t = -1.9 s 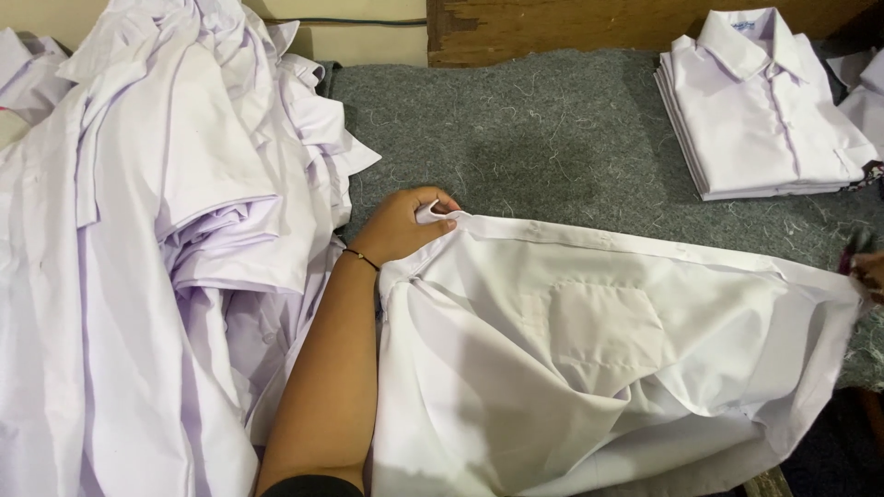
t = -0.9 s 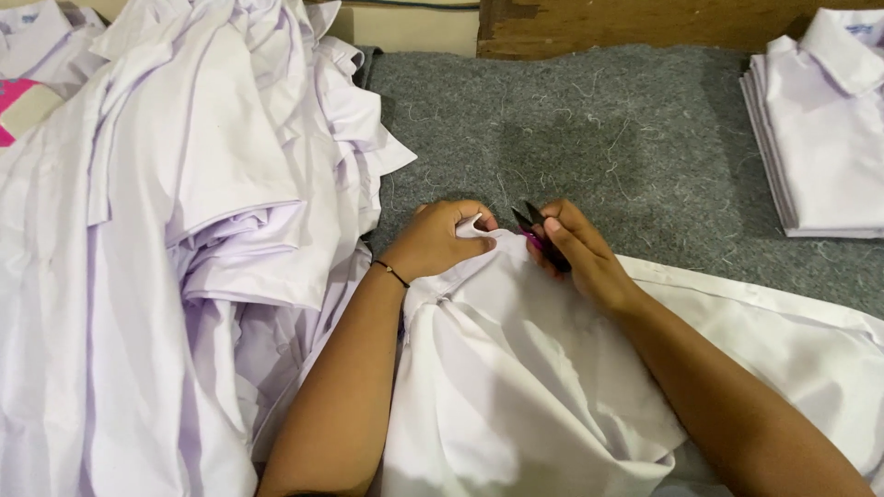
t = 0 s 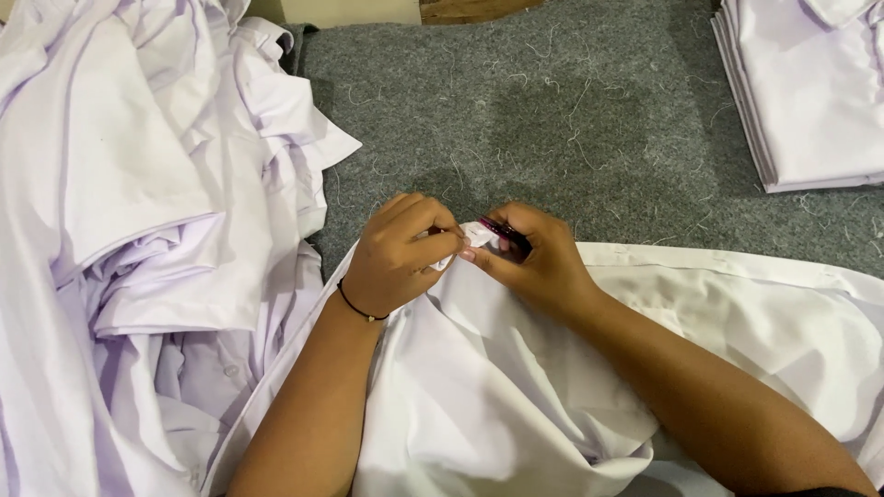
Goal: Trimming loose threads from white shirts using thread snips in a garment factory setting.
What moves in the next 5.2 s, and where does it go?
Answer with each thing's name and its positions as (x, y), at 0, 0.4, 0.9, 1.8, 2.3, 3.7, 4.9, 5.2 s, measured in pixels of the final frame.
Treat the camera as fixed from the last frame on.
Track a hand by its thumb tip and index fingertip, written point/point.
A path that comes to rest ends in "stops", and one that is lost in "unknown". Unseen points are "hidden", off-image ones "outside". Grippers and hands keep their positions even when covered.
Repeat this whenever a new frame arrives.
white button-up shirt: (580, 370) (575, 370) (569, 372) (558, 363) stops
left hand: (461, 223)/(448, 253) (420, 240)/(439, 229) (473, 255)/(477, 232) (460, 239)/(457, 235) (457, 245)/(453, 236) stops
right hand: (469, 250)/(482, 232) (476, 246)/(487, 244) (477, 246)/(490, 253) (497, 244)/(496, 222) (492, 249)/(489, 225) (493, 243)/(489, 229) (492, 243)/(488, 232) (495, 237)/(494, 221)

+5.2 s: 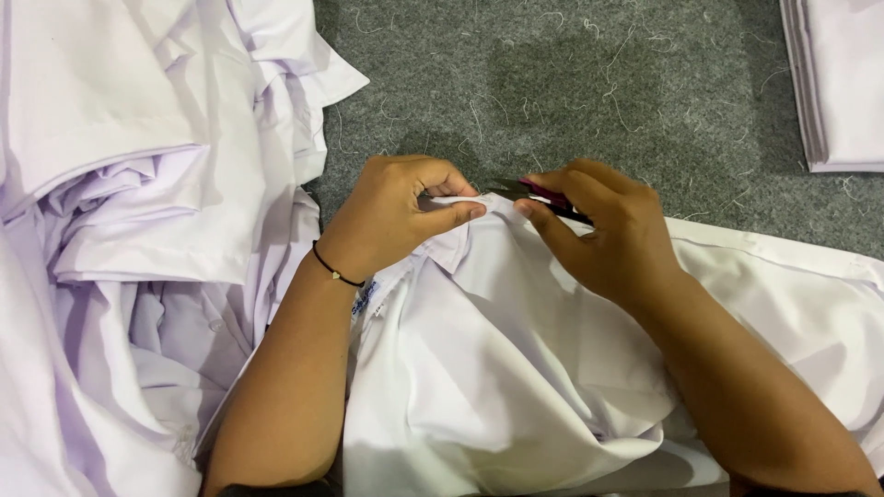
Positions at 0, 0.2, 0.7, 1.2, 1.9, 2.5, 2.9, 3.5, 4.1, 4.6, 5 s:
pink and black thread snips: (540, 197) (533, 207) (524, 211) (526, 210) (524, 211) (525, 209) stops
right hand: (524, 200)/(524, 181) (522, 210)/(523, 190) (516, 216)/(518, 199) (519, 211)/(518, 197) (517, 215)/(518, 199) (516, 211)/(517, 197) (517, 214)/(517, 196) (513, 210)/(515, 199) (518, 213)/(519, 194) stops

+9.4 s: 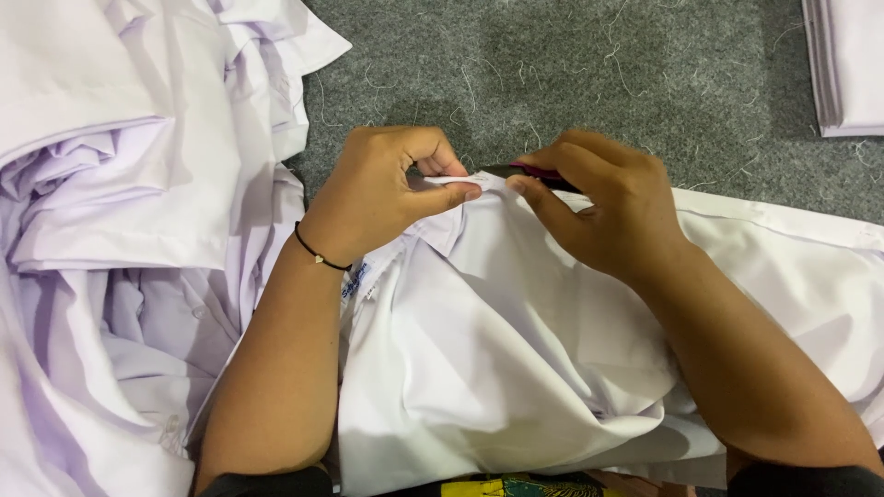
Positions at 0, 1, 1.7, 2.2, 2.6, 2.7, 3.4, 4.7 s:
left hand: (476, 192)/(460, 179) (474, 193)/(462, 182) (479, 192)/(458, 191) (479, 195)/(457, 191) (476, 179)/(479, 163) (474, 177)/(472, 170) (472, 166)/(471, 174) (476, 174)/(468, 175)
right hand: (518, 176)/(521, 164) (515, 183)/(516, 172) (507, 190)/(517, 171) (509, 186)/(515, 174) (522, 177)/(532, 155) stops

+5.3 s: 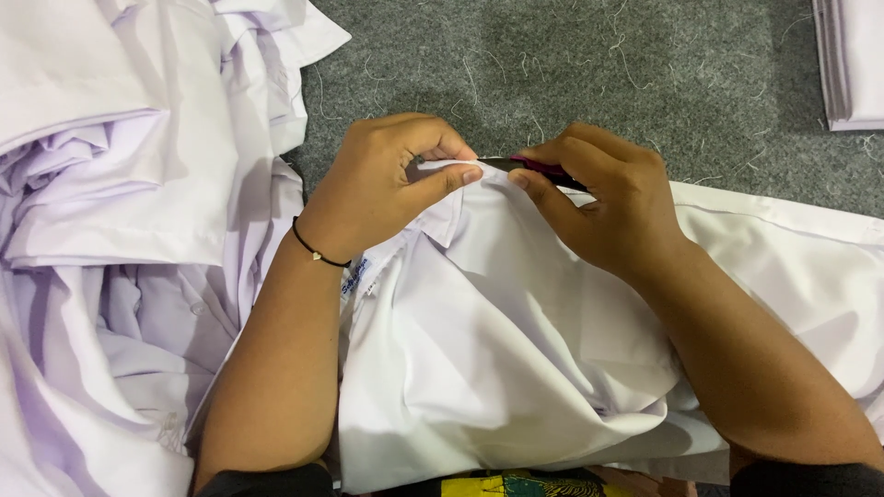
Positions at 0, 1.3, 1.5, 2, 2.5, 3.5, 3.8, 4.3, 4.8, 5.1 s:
pink and black thread snips: (533, 168) (530, 170) (541, 166) (525, 174) (544, 161) (523, 166) (522, 164) (547, 156) (526, 167) (526, 167)
left hand: (477, 168)/(467, 168) (482, 177)/(465, 172) (482, 178)/(463, 174) (482, 184)/(453, 179) (481, 176)/(463, 160) (474, 163)/(467, 160) (476, 161)/(465, 161) (475, 175)/(470, 158) (478, 171)/(472, 164) (478, 169)/(471, 167)
right hand: (519, 170)/(525, 161) (514, 173)/(521, 164) (523, 172)/(529, 152) (512, 182)/(520, 165) (526, 164)/(532, 156) (514, 171)/(525, 157) (514, 169)/(526, 157) (524, 160)/(535, 141) (514, 175)/(528, 148) (512, 175)/(524, 152)

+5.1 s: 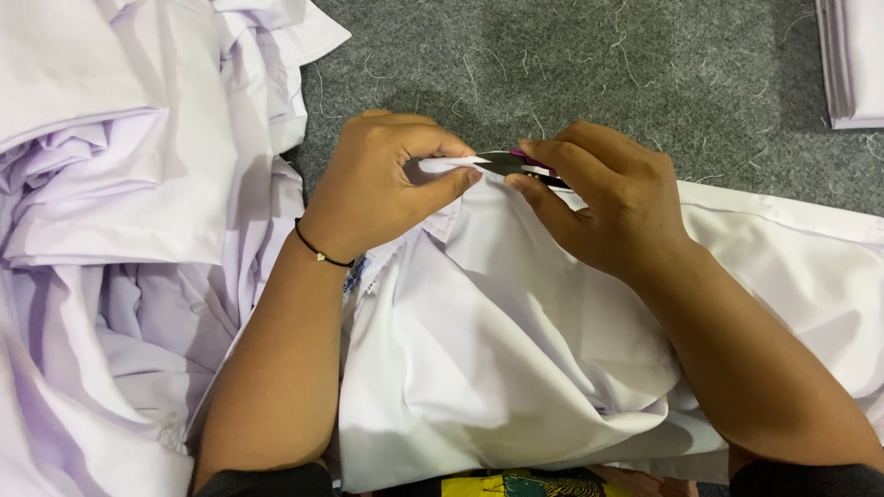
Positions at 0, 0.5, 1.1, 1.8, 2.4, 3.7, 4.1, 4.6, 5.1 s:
white button-up shirt: (580, 323) (579, 323) (618, 332) (633, 345) (636, 350) (628, 344) (622, 337) (617, 327) (618, 328)
pink and black thread snips: (526, 166) (554, 145) (586, 137) (586, 184) (614, 181) (662, 128) (623, 224) (618, 240) (619, 237)
left hand: (479, 168)/(471, 166) (481, 176)/(472, 163) (480, 161)/(486, 176) (492, 227)/(476, 221) (500, 255)/(481, 245) (564, 220)/(588, 189) (552, 208)/(578, 173) (565, 216)/(577, 176) (563, 214)/(579, 180)
right hand: (513, 173)/(525, 151) (536, 148)/(542, 134) (538, 174)/(567, 133) (559, 179)/(577, 187) (609, 203)/(602, 201) (649, 154)/(644, 176) (601, 219)/(616, 261) (593, 232)/(615, 274) (600, 231)/(624, 274)

